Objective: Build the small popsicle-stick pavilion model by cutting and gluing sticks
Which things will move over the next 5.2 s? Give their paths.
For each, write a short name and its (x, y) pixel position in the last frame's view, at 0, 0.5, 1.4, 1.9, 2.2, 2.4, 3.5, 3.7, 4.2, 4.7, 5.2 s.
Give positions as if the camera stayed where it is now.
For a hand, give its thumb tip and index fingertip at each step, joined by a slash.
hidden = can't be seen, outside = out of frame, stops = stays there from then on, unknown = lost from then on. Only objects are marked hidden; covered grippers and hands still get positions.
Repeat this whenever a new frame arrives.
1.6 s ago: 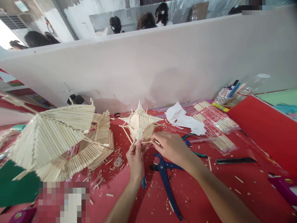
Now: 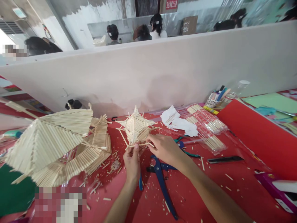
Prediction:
blue hot glue gun: (181, 144) (181, 144) (181, 144) (181, 144) (181, 144) (181, 144) (180, 145) (181, 151) (157, 160) (151, 158) (151, 158)
short wooden stick: (141, 145) (140, 145) (140, 145) (140, 144) (139, 144) (139, 145) (135, 155) (129, 152) (129, 152) stops
left hand: (138, 145)/(139, 144) (137, 144)/(139, 145) (137, 144)/(138, 144) (137, 143)/(139, 143) (137, 144)/(140, 144) (138, 145)/(142, 145) (137, 153)/(139, 157) (130, 152)/(132, 154) (128, 151)/(132, 153) stops
right hand: (149, 145)/(148, 144) (149, 144)/(148, 146) (148, 144)/(148, 145) (148, 143)/(149, 145) (148, 143)/(149, 145) (147, 144)/(147, 145) (185, 153)/(185, 157) (183, 163)/(180, 162) (151, 166)/(150, 168) (145, 160)/(146, 164) (145, 160)/(146, 164)

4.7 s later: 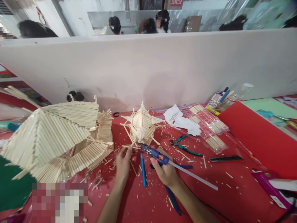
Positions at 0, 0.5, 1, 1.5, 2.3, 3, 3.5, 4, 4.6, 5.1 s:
blue hot glue gun: (156, 155) (156, 155) (155, 155) (155, 154) (164, 160) (162, 166) (171, 165) (169, 163) (170, 165) (173, 165)
left hand: (132, 146)/(134, 149) (132, 146)/(135, 150) (132, 146)/(134, 150) (132, 146)/(134, 150) (131, 146)/(133, 150) (135, 145)/(137, 144) stops
right hand: (151, 156)/(152, 161) (151, 157)/(152, 161) (152, 157)/(152, 161) (151, 157)/(152, 161) (159, 163)/(160, 167) (161, 167)/(160, 163) (171, 166)/(171, 165) (170, 164)/(170, 166) (169, 166)/(170, 166) (169, 166)/(173, 170)

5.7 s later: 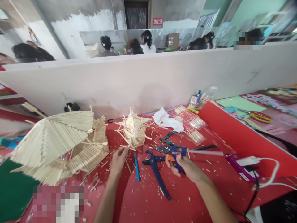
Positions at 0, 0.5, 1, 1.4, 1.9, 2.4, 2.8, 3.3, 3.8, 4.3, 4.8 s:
blue hot glue gun: (173, 151) (171, 137) (165, 133) (165, 134) (165, 133) (165, 134) (162, 133) (170, 131) stops
short wooden stick: (128, 147) (144, 151) (142, 144) (140, 143) (139, 142) stops
left hand: (129, 147)/(129, 152) (145, 150)/(147, 152) (142, 143)/(145, 145) (140, 142)/(143, 143) (140, 141)/(142, 142) (139, 140)/(142, 142) stops
right hand: (176, 155)/(169, 164) (174, 144)/(176, 146) (168, 143)/(171, 142) (168, 142)/(171, 142) (167, 142)/(171, 142) (167, 141)/(171, 142) (162, 137)/(166, 139) (152, 140)/(154, 143) stops

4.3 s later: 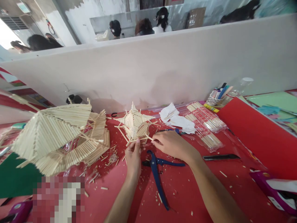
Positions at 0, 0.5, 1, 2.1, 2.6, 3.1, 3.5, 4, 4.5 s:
left hand: (140, 139)/(144, 140) (140, 140)/(143, 139) (139, 139)/(143, 140) (140, 140)/(143, 140) (135, 144)/(132, 144) (133, 141)/(134, 138) (128, 134)/(129, 131) (126, 137)/(127, 132) (124, 155)/(126, 155)
right hand: (153, 141)/(155, 145) (153, 142)/(155, 145) (153, 141)/(155, 145) (153, 141)/(155, 145) (154, 142)/(156, 145) (154, 130)/(152, 125) (147, 136)/(143, 134) (144, 138)/(143, 137) unknown

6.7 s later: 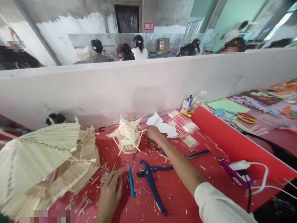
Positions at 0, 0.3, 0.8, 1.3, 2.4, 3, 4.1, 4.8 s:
short wooden stick: hidden hidden (156, 143) (132, 159) (133, 160) (142, 153) stops
left hand: (119, 177)/(124, 173) (118, 178)/(123, 174) (123, 178)/(126, 175) (136, 157)/(139, 159) (121, 167)/(128, 165) (117, 148)/(115, 144) (125, 155)/(120, 152) (112, 149)/(113, 149)

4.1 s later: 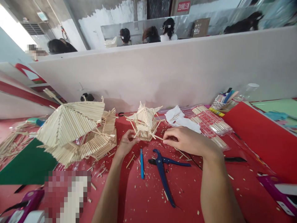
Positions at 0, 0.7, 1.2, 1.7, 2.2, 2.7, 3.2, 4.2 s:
left hand: (140, 139)/(135, 136) (129, 130)/(129, 131) (120, 131)/(120, 134) (131, 129)/(131, 128) (126, 127)/(126, 129) (131, 126)/(127, 126) (130, 125)/(128, 125) (137, 141)/(135, 136)

